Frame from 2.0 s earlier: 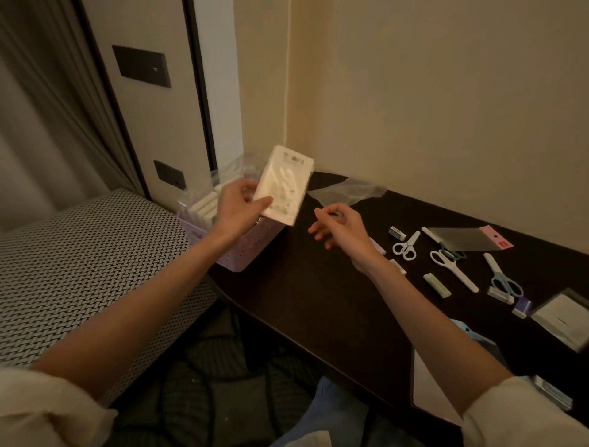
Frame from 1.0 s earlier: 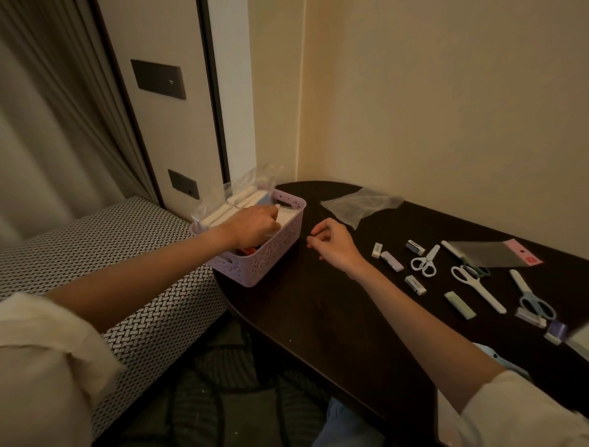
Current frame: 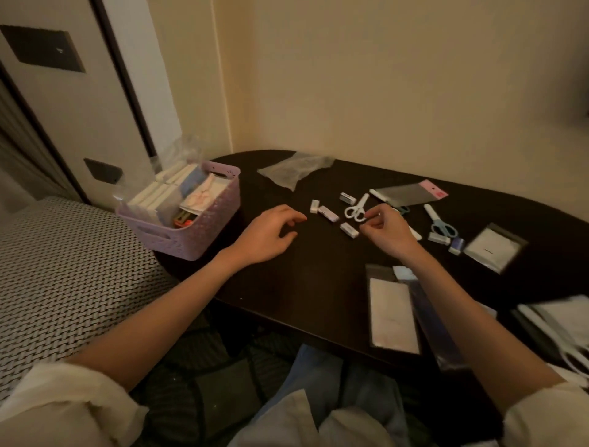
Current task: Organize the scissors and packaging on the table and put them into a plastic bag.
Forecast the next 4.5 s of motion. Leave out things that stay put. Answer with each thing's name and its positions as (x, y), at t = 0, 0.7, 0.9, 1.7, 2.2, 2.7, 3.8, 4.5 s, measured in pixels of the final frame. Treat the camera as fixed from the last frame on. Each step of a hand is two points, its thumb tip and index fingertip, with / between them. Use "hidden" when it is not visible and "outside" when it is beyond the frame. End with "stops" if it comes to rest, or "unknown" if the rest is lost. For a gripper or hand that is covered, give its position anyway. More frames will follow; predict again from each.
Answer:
clear bag with blue header: (433, 318) (433, 318) (434, 322) (419, 300) (402, 263) (350, 228) (328, 210) (320, 214)
white scissors with blade cap: (411, 231) (411, 231) (411, 231) (411, 231) (411, 231) (402, 221) (413, 224) (386, 242)
clear sleeve with pale pink card: (392, 312) (403, 317) (401, 315) (370, 284) (365, 286) stops
left hand: (296, 233)/(306, 215) (393, 298)/(391, 269) (395, 313)/(389, 268) (373, 276)/(378, 254) (396, 238)/(393, 259) (352, 206)/(362, 211) (342, 197)/(334, 190) (320, 203)/(318, 194)
right hand: (359, 226)/(363, 217) (423, 307)/(432, 269) (412, 321)/(424, 277) (417, 292)/(438, 261) (423, 257)/(426, 249) (410, 232)/(416, 222) (398, 220)/(389, 231) (355, 245)/(352, 240)

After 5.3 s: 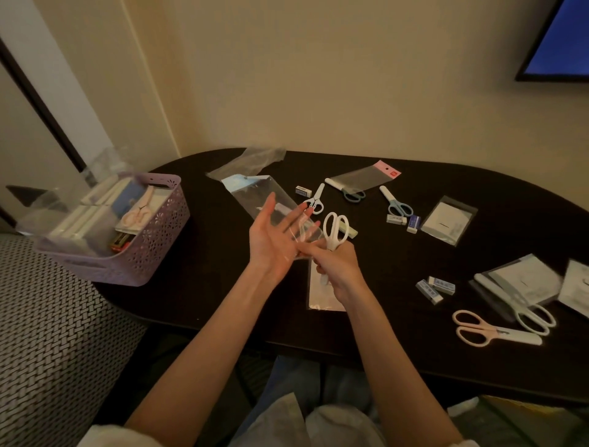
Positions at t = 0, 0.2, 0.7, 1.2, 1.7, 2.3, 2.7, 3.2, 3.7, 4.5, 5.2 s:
clear bag with blue header: (271, 208) (265, 212) (243, 204) (239, 210) (242, 214) (261, 222) (264, 225) (266, 227) (265, 247) (262, 239) (261, 225)
white scissors with blade cap: (332, 241) (332, 238) (353, 217) (314, 228) (290, 235) (285, 230) (278, 229) (271, 230) (268, 252) (265, 241) (266, 229)
left hand: (282, 200)/(293, 202) (276, 201)/(289, 205) (257, 195)/(242, 186) (251, 201)/(255, 206) (254, 205)/(256, 205) (261, 212)/(276, 202) (269, 219)/(283, 210) (284, 227)/(284, 218) (277, 257)/(281, 249) (272, 248)/(279, 243) (279, 262)/(278, 238)
right hand: (296, 245)/(302, 245) (295, 241)/(302, 242) (359, 200)/(335, 212) (311, 220)/(301, 226) (307, 229)/(302, 228) (304, 234)/(302, 237) (297, 242)/(295, 233) (317, 245)/(303, 216) (281, 274)/(284, 248) (279, 252)/(283, 264) (291, 248)/(288, 251)

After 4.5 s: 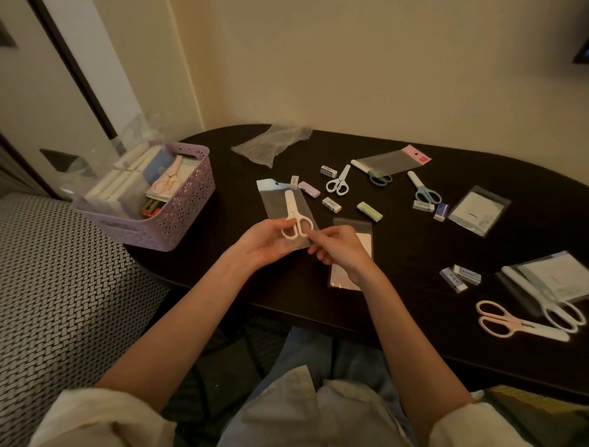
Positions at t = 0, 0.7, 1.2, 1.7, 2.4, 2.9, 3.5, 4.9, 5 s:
clear bag with blue header: (288, 215) (289, 201) (287, 206) (218, 163) (176, 144) (182, 160) (182, 168) (165, 182) (165, 182)
white scissors with blade cap: (294, 216) (296, 203) (292, 208) (224, 166) (175, 150) (175, 163) hidden (157, 186) (157, 186)
left hand: (298, 224)/(303, 220) (304, 239)/(304, 215) (287, 242)/(293, 219) (214, 173)/(216, 173) (164, 153)/(161, 146) (152, 183)/(160, 183) (165, 186)/(165, 189) (331, 190)/(334, 178) (338, 189)/(338, 180)
right hand: (305, 229)/(308, 240) (316, 225)/(313, 228) (301, 209)/(298, 210) (231, 168)/(230, 170) (235, 179)/(232, 179) (242, 179)/(238, 180) (247, 181)/(243, 181) (394, 206)/(400, 196) (399, 208)/(404, 196)

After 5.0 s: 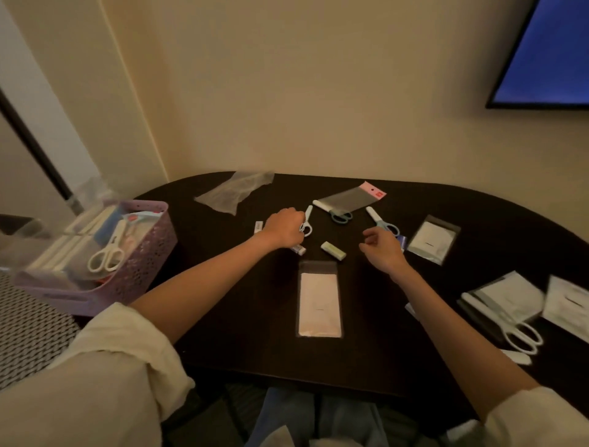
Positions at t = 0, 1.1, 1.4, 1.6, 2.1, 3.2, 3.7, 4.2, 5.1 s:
clear bag with pink header: (352, 197) (329, 173) (314, 188) (309, 212) (292, 241) (266, 239) (255, 245) (254, 244) (260, 240)
dark teal scissors with white cap: (333, 212) (333, 212) (333, 212) (333, 212) (333, 212) (333, 213) (328, 200) (327, 230) (311, 234)
left hand: (301, 231)/(301, 222) (311, 194)/(305, 152) (318, 183)/(318, 166) (312, 203)/(317, 196) (299, 234)/(303, 224) (295, 253)/(295, 210) (293, 255)/(286, 208) (293, 256)/(288, 209) (301, 257)/(298, 206)
right hand: (360, 244)/(364, 232) (359, 164)/(351, 161) (357, 170)/(350, 170) (340, 199)/(351, 176) (338, 211)/(331, 209) (333, 221)/(335, 216) (341, 193)/(337, 195) (330, 215)/(330, 216) (319, 220)/(317, 224)

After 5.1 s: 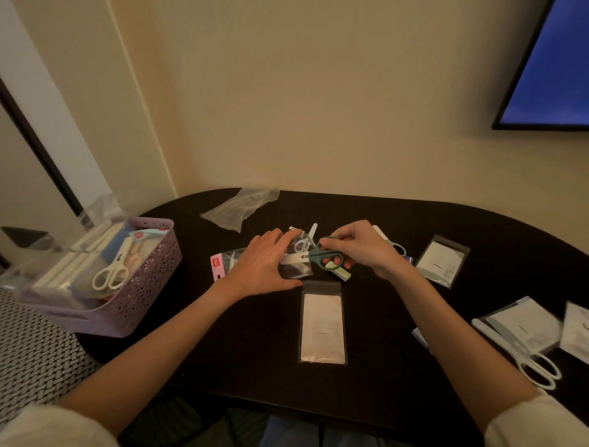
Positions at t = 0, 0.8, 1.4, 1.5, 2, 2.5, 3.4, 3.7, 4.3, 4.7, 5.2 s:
clear bag with pink header: (262, 261) (262, 260) (272, 265) (272, 266) (273, 275) (269, 289) (262, 278) (268, 250) (263, 283) (259, 301) (258, 300)
dark teal scissors with white cap: (313, 256) (309, 257) (300, 263) (301, 262) (293, 266) (272, 287) (256, 288) (262, 258) (264, 287) (255, 299) (255, 299)
left hand: (304, 279)/(301, 227) (302, 280)/(308, 241) (309, 282)/(313, 238) (311, 280)/(315, 237) (312, 274)/(309, 232) (303, 272)/(295, 231) (274, 258)/(283, 224) (259, 243)/(261, 221) (254, 296)/(259, 288) (253, 336)/(258, 317) (252, 327)/(252, 327)
right hand: (321, 241)/(320, 245) (324, 238)/(322, 238) (316, 240)/(319, 242) (315, 238)/(322, 239) (313, 241)/(313, 235) (319, 232)/(313, 227) (271, 276)/(270, 270) (277, 253)/(276, 248) (276, 299)/(269, 282) (279, 325)/(270, 319) (272, 327)/(278, 326)

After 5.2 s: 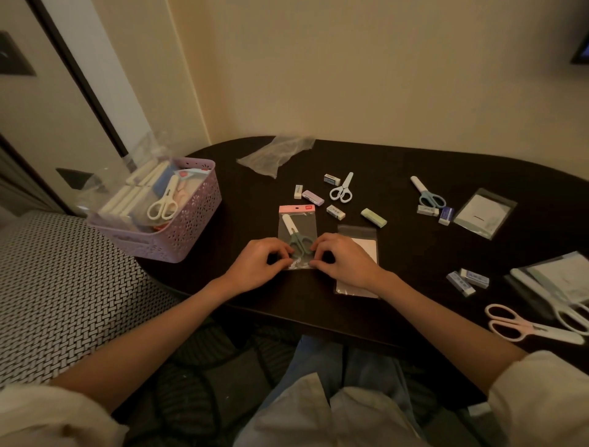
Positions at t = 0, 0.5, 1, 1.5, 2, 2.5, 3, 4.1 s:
clear bag with pink header: (297, 238) (298, 239) (297, 234) (282, 202) (199, 166) (174, 181) (175, 196) (172, 199)
dark teal scissors with white cap: (295, 235) (295, 235) (294, 234) (279, 201) (196, 155) (174, 173) (178, 188) (176, 190)
left hand: (291, 261)/(291, 262) (287, 267)/(296, 258) (290, 258)/(292, 257) (264, 164)/(261, 156) (198, 107)/(194, 100) (181, 135)/(178, 130) (189, 158)/(186, 156) (184, 191)/(191, 174)
right hand: (310, 263)/(315, 263) (312, 264)/(308, 259) (307, 263)/(308, 255) (291, 164)/(290, 165) (228, 120)/(230, 124) (203, 147)/(202, 150) (202, 166)/(207, 169) (218, 155)/(216, 162)

